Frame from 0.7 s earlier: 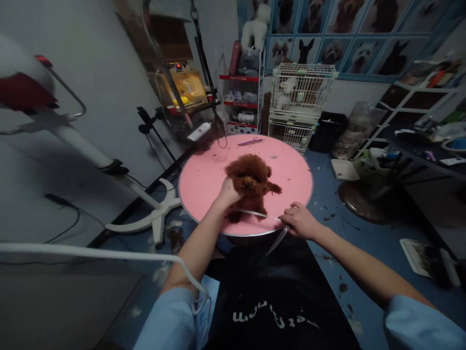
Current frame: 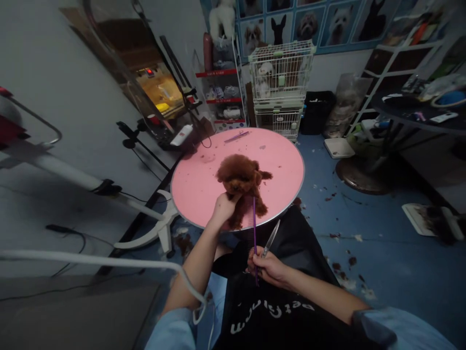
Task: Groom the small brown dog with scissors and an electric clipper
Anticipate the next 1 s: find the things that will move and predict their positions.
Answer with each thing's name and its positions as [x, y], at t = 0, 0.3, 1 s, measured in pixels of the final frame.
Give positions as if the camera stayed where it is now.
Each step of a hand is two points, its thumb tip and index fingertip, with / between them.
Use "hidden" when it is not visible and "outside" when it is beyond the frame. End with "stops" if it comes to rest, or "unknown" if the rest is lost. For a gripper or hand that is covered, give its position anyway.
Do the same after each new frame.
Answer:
silver grooming scissors: [268, 246] [270, 252] [255, 251]
purple grooming comb: [255, 238] [257, 240] [278, 198]
right hand: [250, 255]/[250, 255] [252, 263]/[252, 264] [256, 275]/[249, 257]

